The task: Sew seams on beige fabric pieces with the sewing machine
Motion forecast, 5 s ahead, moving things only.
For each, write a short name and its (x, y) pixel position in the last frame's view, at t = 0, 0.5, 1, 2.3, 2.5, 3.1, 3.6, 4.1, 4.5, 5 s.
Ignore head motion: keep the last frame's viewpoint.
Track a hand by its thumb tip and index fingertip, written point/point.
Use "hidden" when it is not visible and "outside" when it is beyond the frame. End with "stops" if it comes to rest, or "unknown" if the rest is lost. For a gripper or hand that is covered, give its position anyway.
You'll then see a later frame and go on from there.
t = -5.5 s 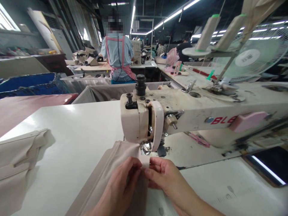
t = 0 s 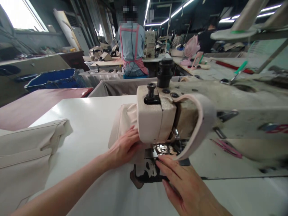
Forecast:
beige fabric piece: (126, 127) (113, 168) (110, 164) (109, 154) (110, 153) (111, 159) (110, 151) (110, 148) stops
left hand: (140, 145)/(143, 147) (140, 189)/(154, 174) (156, 158)/(158, 159) unknown

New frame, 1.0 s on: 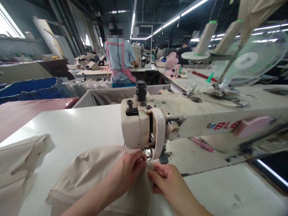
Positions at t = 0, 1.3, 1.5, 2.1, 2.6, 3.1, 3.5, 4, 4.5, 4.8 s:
beige fabric piece: (98, 175) (98, 164) (98, 164) (99, 169) (98, 161) (98, 158) (98, 159) stops
right hand: (143, 172)/(143, 173) (150, 177)/(140, 169) (152, 177)/(140, 168) (155, 198)/(141, 180) (158, 186)/(140, 170) (157, 181)/(142, 166) (157, 182)/(141, 165) (157, 180)/(145, 168) (157, 182)/(146, 170) (160, 181)/(145, 165)

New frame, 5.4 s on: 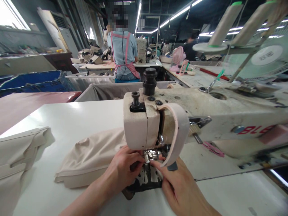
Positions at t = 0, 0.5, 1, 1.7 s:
right hand: (168, 181)/(151, 164) (166, 176)/(149, 162) (162, 174)/(146, 160) (165, 173)/(148, 158)

